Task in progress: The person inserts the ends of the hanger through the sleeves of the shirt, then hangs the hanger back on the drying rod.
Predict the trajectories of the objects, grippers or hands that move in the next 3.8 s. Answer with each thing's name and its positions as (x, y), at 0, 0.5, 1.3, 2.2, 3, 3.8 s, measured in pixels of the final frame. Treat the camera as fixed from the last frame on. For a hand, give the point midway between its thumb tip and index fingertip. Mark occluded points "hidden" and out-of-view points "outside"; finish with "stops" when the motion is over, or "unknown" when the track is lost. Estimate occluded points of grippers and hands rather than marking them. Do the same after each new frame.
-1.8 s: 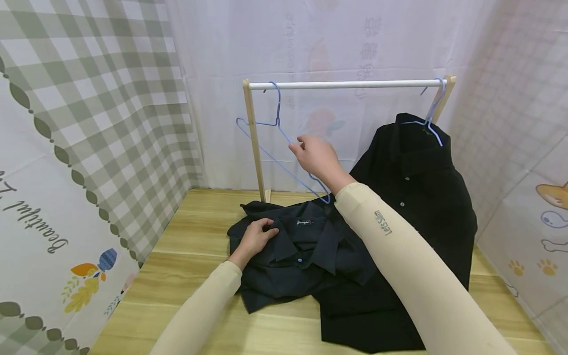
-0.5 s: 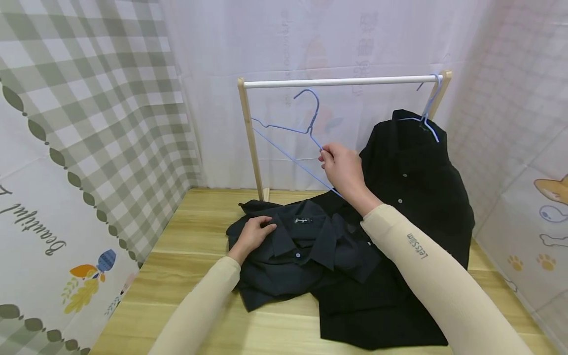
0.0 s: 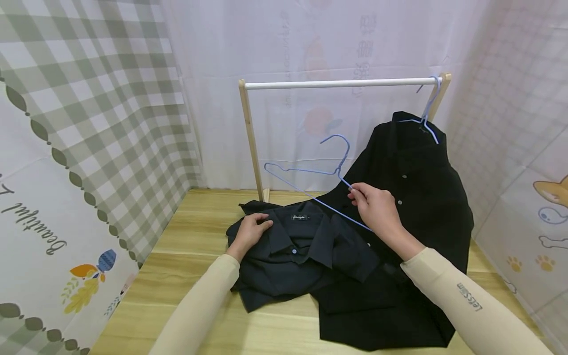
blue wire hanger: (337, 177) (354, 202) (326, 202) (310, 213) (347, 209) (360, 207)
dark gray button-up shirt: (296, 254) (294, 254) (291, 257) (291, 257) (299, 248) (300, 241)
left hand: (275, 219) (274, 217) (287, 216) (310, 218) (265, 230) (220, 188)
right hand: (358, 190) (380, 216) (351, 210) (314, 212) (353, 218) (363, 216)

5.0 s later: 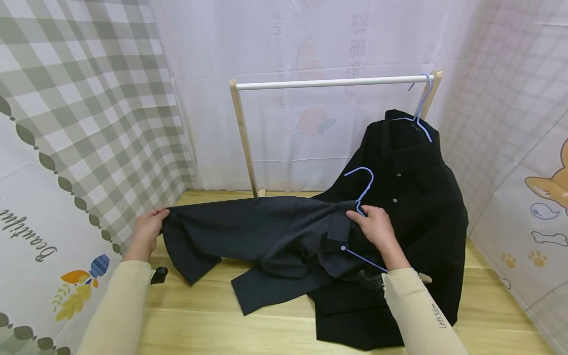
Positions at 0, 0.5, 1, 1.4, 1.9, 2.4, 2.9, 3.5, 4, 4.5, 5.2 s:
blue wire hanger: (359, 209) (356, 210) (348, 211) (328, 213) (323, 213) (326, 200) (328, 196) (309, 200) (294, 197) (283, 190) (284, 187)
dark gray button-up shirt: (293, 245) (290, 246) (287, 246) (287, 250) (287, 253) (292, 248) (289, 246) (286, 254) (287, 253) (289, 250) (291, 249)
left hand: (173, 211) (158, 216) (217, 206) (290, 205) (301, 217) (284, 207) (258, 206) (304, 207) (290, 203) (280, 197) (281, 196)
right hand: (362, 218) (360, 219) (352, 220) (333, 221) (326, 222) (334, 201) (335, 198) (318, 202) (332, 209) (360, 209) (353, 220)

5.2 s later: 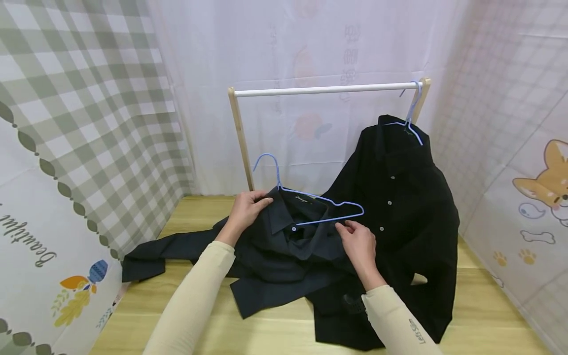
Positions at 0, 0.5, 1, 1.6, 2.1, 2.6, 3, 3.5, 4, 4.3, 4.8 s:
blue wire hanger: (281, 190) (285, 187) (272, 194) (267, 197) (267, 199) (273, 195) (286, 200) (267, 189) (275, 193) (290, 194) (294, 194)
left hand: (278, 199) (282, 198) (270, 201) (267, 203) (266, 205) (272, 200) (280, 200) (270, 196) (276, 201) (277, 202) (263, 198)
right hand: (349, 222) (332, 230) (353, 218) (351, 220) (352, 222) (359, 214) (353, 218) (333, 213) (332, 212) (333, 213) (337, 212)

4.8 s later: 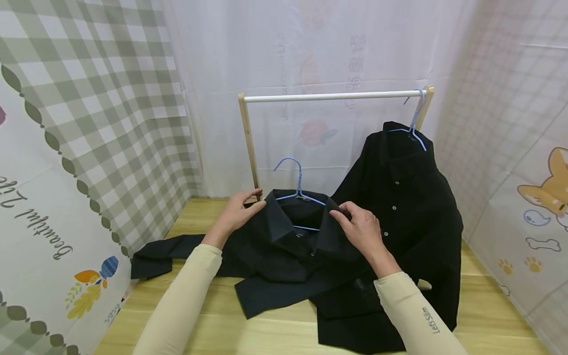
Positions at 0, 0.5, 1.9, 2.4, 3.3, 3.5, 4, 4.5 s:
blue wire hanger: (299, 196) (282, 186) (299, 196) (292, 195) (281, 189) (281, 195) (298, 195) (343, 174)
dark gray button-up shirt: (293, 252) (291, 247) (291, 250) (292, 251) (288, 250) (289, 253) (293, 253) (304, 233)
left hand: (269, 200) (265, 197) (280, 203) (274, 203) (264, 195) (266, 199) (261, 200) (238, 215)
right hand: (342, 214) (355, 217) (321, 214) (335, 210) (341, 232) (341, 241) (357, 239) (390, 230)

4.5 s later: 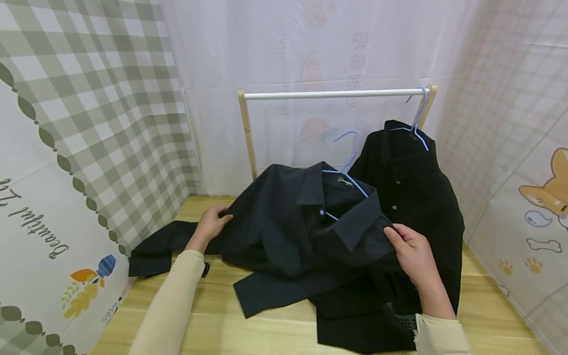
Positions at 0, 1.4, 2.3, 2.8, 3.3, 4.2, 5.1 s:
blue wire hanger: (343, 174) (385, 156) (388, 154) (385, 156) (384, 158) stops
dark gray button-up shirt: (304, 233) (319, 214) (312, 214) (313, 216) (313, 218) stops
left hand: (237, 214) (248, 245) (196, 203) (221, 253) (244, 259) unknown
right hand: (391, 230) (401, 218) (401, 216) (398, 218) (395, 218) (395, 219) (399, 223)

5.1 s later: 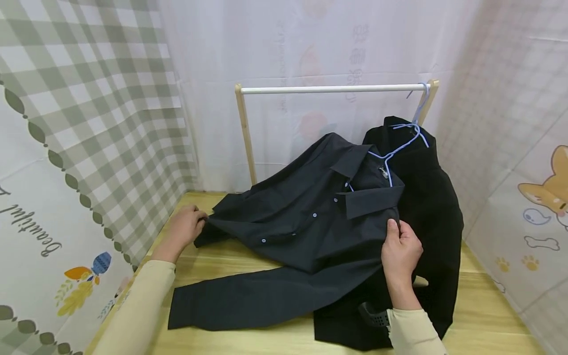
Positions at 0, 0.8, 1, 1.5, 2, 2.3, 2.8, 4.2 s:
left hand: (209, 221) (217, 238) (216, 239) (189, 195) (211, 252) (207, 242) unknown

